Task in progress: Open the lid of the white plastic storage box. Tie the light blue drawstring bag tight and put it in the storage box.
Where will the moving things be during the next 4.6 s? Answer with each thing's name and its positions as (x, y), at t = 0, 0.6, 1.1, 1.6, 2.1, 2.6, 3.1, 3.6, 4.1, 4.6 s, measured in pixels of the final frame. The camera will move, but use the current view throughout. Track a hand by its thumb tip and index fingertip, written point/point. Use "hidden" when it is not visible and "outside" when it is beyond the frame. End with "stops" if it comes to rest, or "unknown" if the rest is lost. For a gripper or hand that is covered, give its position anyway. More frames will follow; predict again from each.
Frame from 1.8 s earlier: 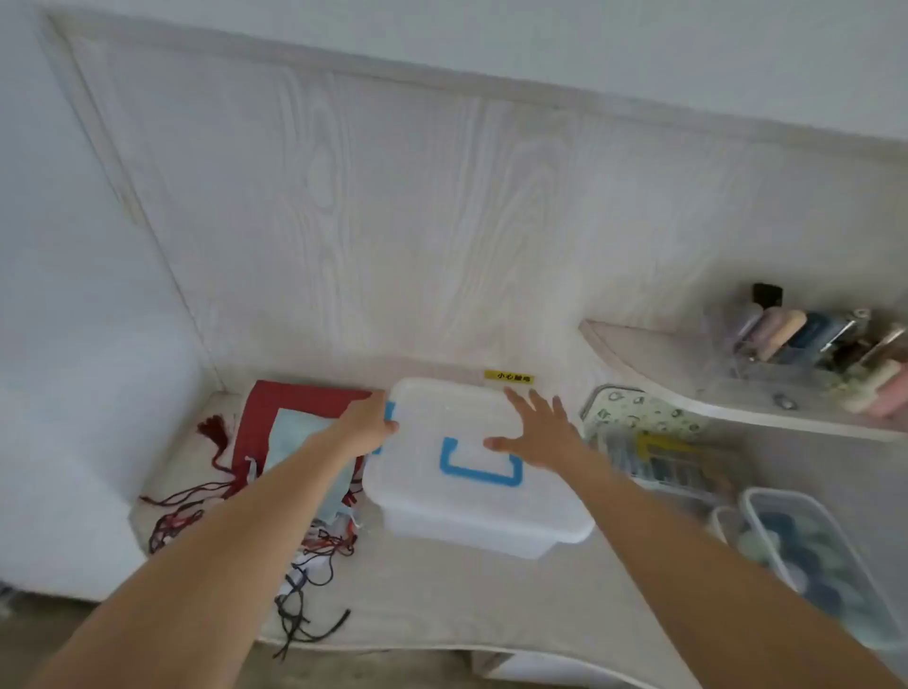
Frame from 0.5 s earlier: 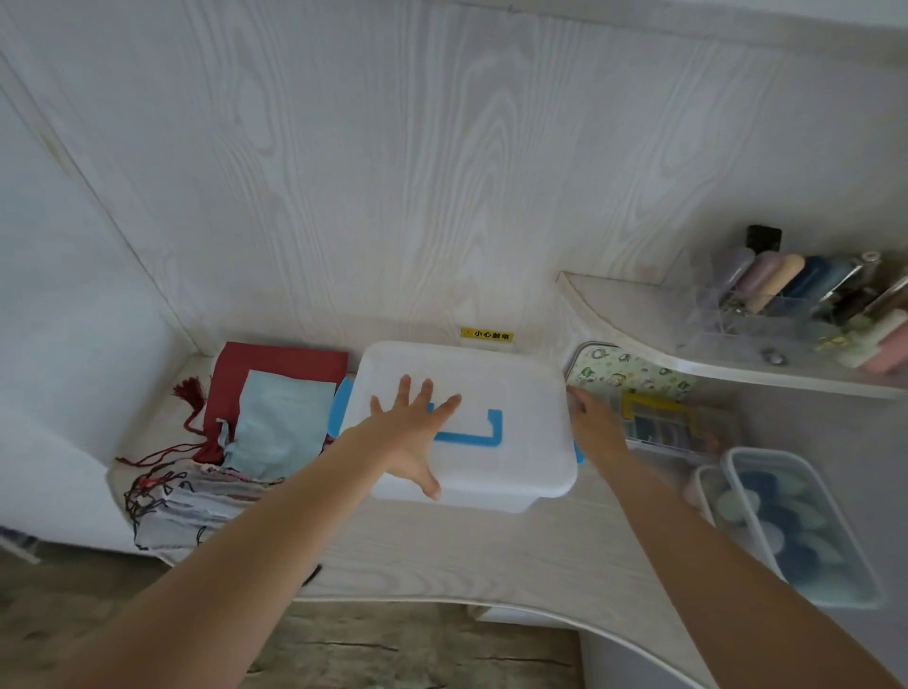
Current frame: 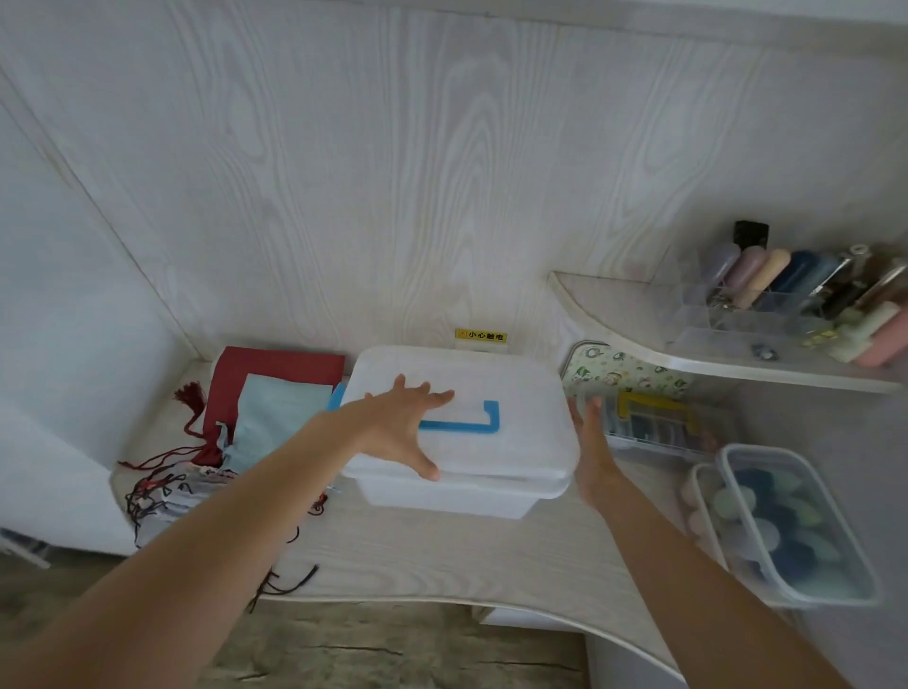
white plastic lid with blue handle: (461, 413) (472, 341) (472, 339) (466, 357) (475, 376) (483, 374) stops
white plastic storage box: (451, 472) (451, 445) (451, 449) (456, 462) (462, 464) (469, 462) stops
light blue drawstring bag: (277, 418) (277, 418) (277, 418) (277, 418) (277, 418) (277, 418) (227, 425) (206, 413) (170, 403) (164, 413)
left hand: (437, 475)/(454, 387) (457, 321)/(468, 313) (453, 302)/(468, 300) (447, 325)/(460, 325) (464, 365)/(492, 344) (290, 360)/(307, 339) (209, 462)/(251, 433) (209, 440)/(239, 409) (191, 388)/(202, 373) (207, 376)/(198, 396)
right hand: (592, 391)/(553, 395) (556, 419)/(555, 401) (554, 422)/(564, 406) (563, 431)/(575, 407) (557, 421)/(566, 396) (393, 384)/(385, 346) (293, 469)/(275, 441) (274, 415)/(276, 420) (279, 368)/(260, 383) (283, 367)/(286, 394)

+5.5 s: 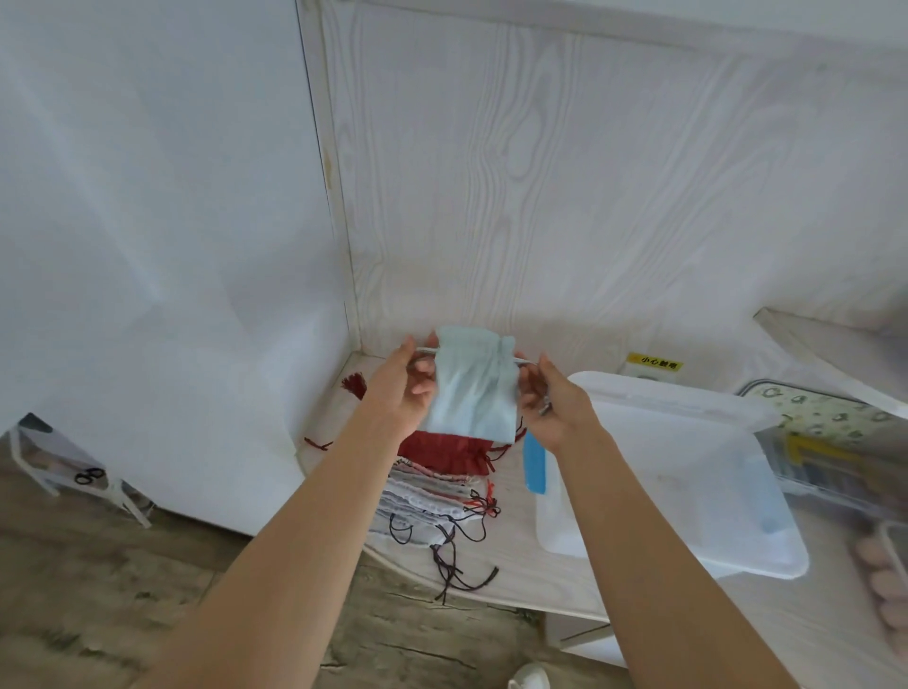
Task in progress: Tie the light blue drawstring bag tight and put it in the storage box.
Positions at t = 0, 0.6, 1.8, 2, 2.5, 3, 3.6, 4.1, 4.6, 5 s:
light blue drawstring bag: (472, 385) (455, 404) (437, 429) (431, 421) (424, 388) (427, 412) (425, 438) (432, 422) (448, 405) (451, 393)
left hand: (413, 340)/(431, 342) (397, 342)/(388, 352) (424, 385)/(417, 387) (427, 382)/(438, 385) (451, 369)/(467, 369) (446, 378)/(462, 367) (463, 379)/(474, 387) (444, 370)/(460, 371) (462, 362)/(451, 350) (400, 335)/(410, 317)
right hand: (534, 358)/(523, 363) (540, 348)/(543, 362) (468, 395)/(474, 402) (477, 395)/(473, 413) (458, 385)/(439, 393) (451, 402)/(463, 414) (461, 422)/(473, 435) (483, 392)/(472, 389) (496, 360)/(484, 362) (515, 353)/(499, 354)

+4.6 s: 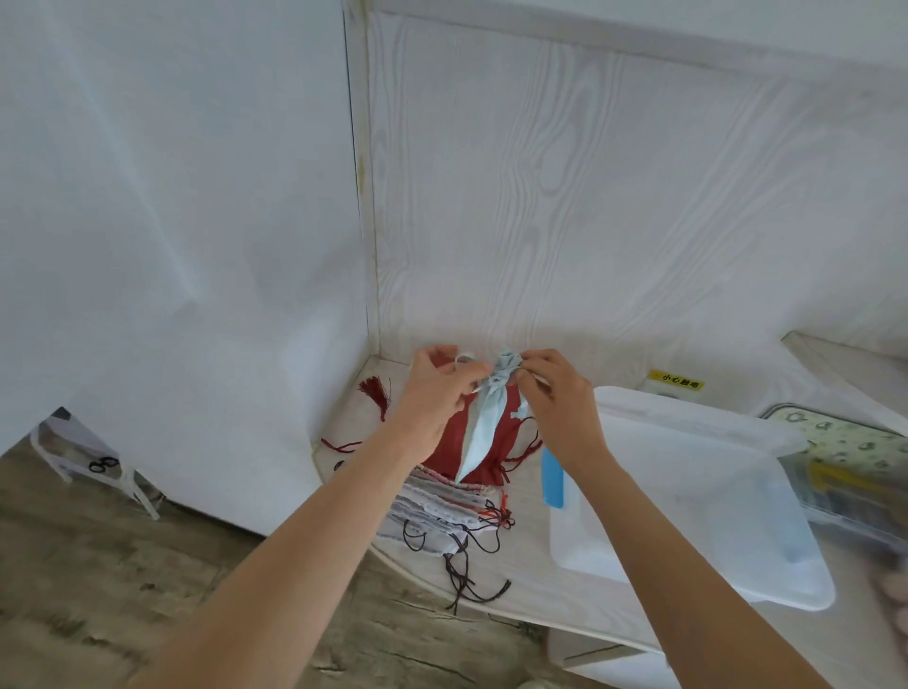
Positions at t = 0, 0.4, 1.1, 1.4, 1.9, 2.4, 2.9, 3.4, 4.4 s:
light blue drawstring bag: (487, 413) (489, 403) (465, 407) (480, 433) (461, 421) (455, 424) (473, 449) (462, 473) (493, 437)
left hand: (488, 371)/(477, 357) (427, 340)/(438, 323) (446, 380)/(443, 389) (463, 386)/(464, 399) (444, 368)/(450, 384) (458, 362)/(461, 376) (478, 382)/(474, 381) (481, 366)/(482, 353) (499, 386)/(503, 367)
right hand: (521, 369)/(509, 372) (541, 364)/(523, 364) (517, 386)/(504, 395) (505, 378)/(498, 399) (516, 369)/(506, 368) (483, 352)/(472, 356) (479, 379)/(482, 372) (469, 399)/(461, 400) (492, 372)/(515, 368)

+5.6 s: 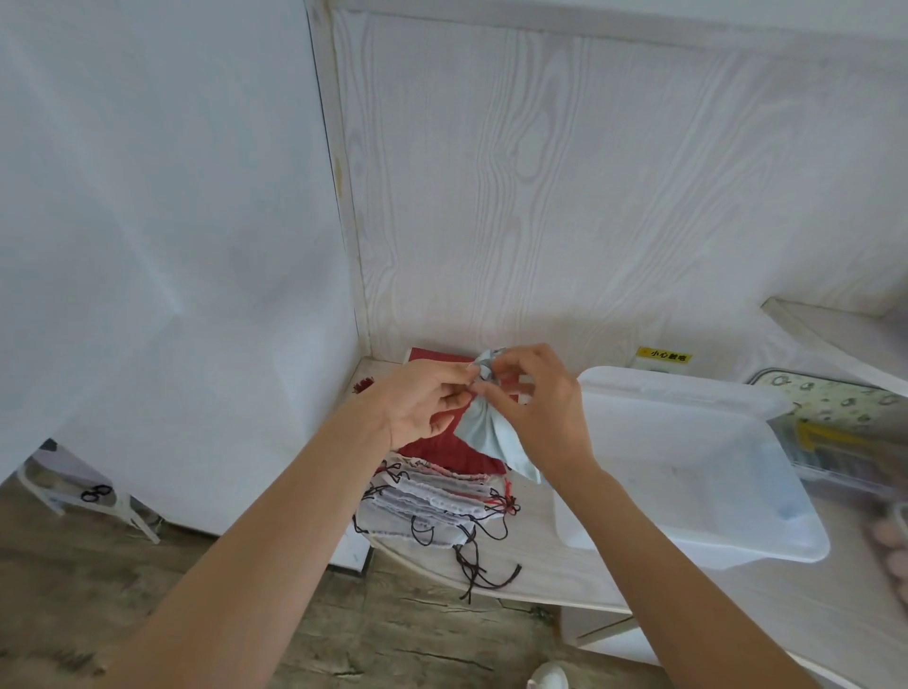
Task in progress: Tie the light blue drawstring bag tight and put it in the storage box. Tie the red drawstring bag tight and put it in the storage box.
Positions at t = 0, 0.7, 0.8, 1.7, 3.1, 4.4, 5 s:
light blue drawstring bag: (490, 422) (488, 400) (492, 407) (657, 400) (640, 468) stops
red satin drawstring bag: (448, 422) (448, 422) (448, 422) (448, 422) (448, 422) (453, 385) (448, 395)
left hand: (484, 378)/(488, 379) (461, 357)/(466, 343) (461, 359)/(467, 349) (689, 350)/(660, 340) (546, 391)/(553, 392) (416, 365)/(413, 369) (422, 358)/(423, 345)
right hand: (481, 382)/(488, 369) (521, 363)/(520, 375) (525, 364)/(524, 374) (642, 416)/(646, 406) (601, 399)/(583, 401) (502, 357)/(482, 376) (511, 369)/(502, 374)

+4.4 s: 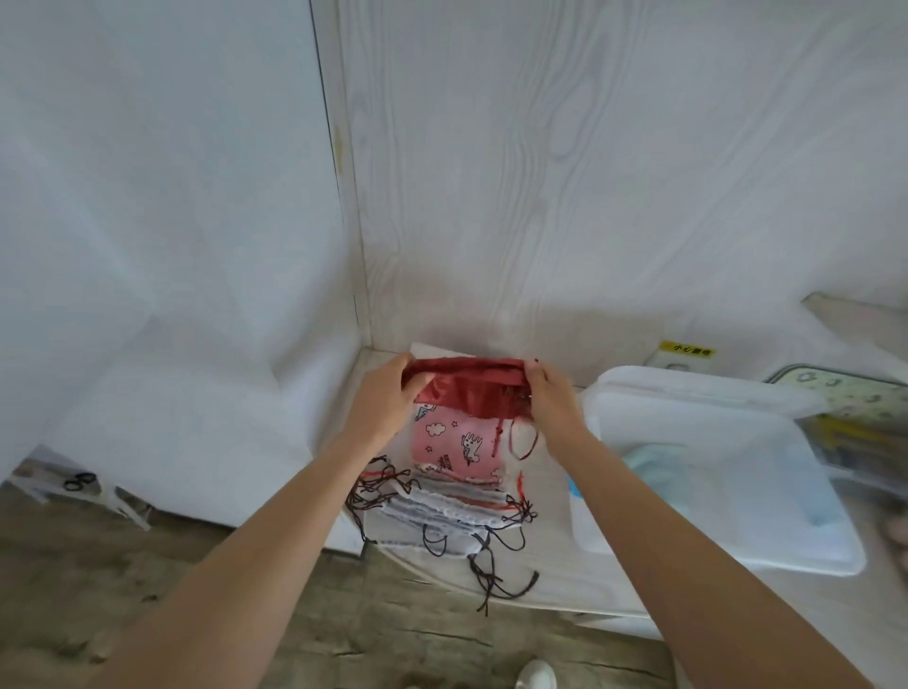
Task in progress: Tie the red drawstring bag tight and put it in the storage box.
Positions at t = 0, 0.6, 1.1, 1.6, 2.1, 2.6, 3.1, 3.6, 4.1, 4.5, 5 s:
red satin drawstring bag: (470, 388) (466, 401) (482, 415) (485, 399) (485, 380) (480, 381) (482, 392) (477, 404) (482, 401) (480, 401) (480, 390)
left hand: (429, 367)/(425, 370) (440, 363)/(440, 347) (442, 341)/(432, 368) (399, 360)/(416, 345) (408, 357)/(410, 351) (396, 340)/(397, 335) (428, 342)/(419, 350) (466, 352)/(472, 353) (458, 360)/(459, 364) (453, 340)/(451, 357) (423, 327)/(424, 340)
right hand: (524, 357)/(501, 378) (536, 372)/(526, 379) (561, 360)/(557, 357) (576, 364)/(573, 359) (579, 369)/(571, 363) (586, 375)/(576, 367) (554, 357)/(553, 368) (536, 397)/(527, 391) (554, 401)/(550, 391) (576, 389)/(567, 395) (571, 378)/(567, 398)

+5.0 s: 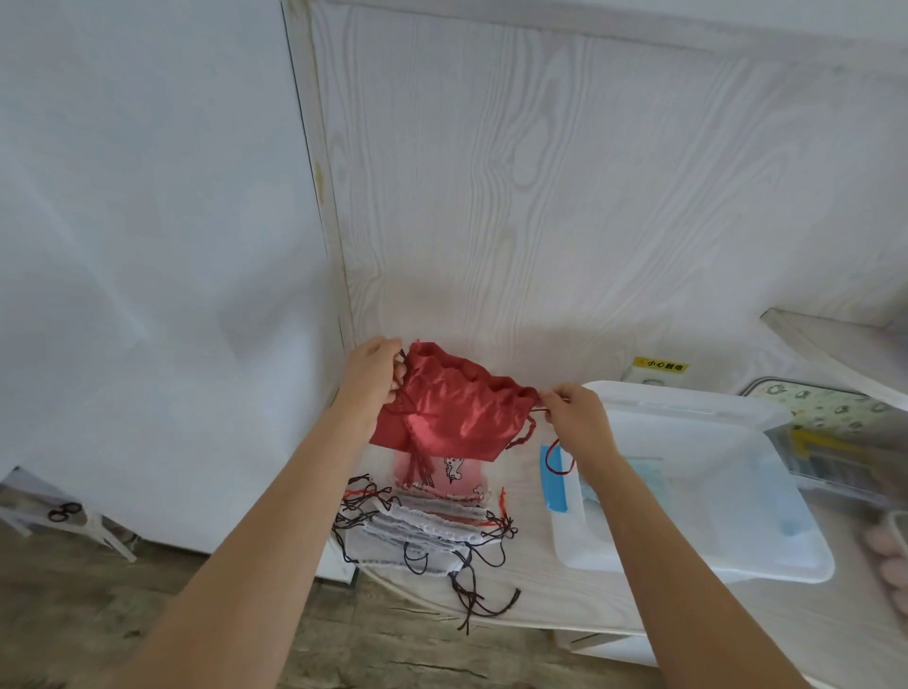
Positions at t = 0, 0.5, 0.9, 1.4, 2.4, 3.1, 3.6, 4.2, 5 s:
red satin drawstring bag: (455, 406) (461, 399) (465, 405) (467, 408) (456, 429) (501, 415) (502, 413) (480, 431) (451, 391)
left hand: (398, 347)/(397, 358) (356, 347)/(366, 351) (412, 351)/(397, 358) (437, 376)/(425, 374) (437, 346)/(441, 354) (440, 371)/(443, 389) (462, 397)/(470, 410) (475, 384)/(487, 388) (483, 370)/(499, 358)
right hand: (542, 394)/(540, 413) (564, 385)/(554, 393) (553, 358)/(547, 370) (527, 380)/(532, 388) (488, 436)/(501, 431) (526, 366)/(528, 376) (546, 361)/(545, 366) (512, 374)/(508, 375) (488, 384)/(471, 394)

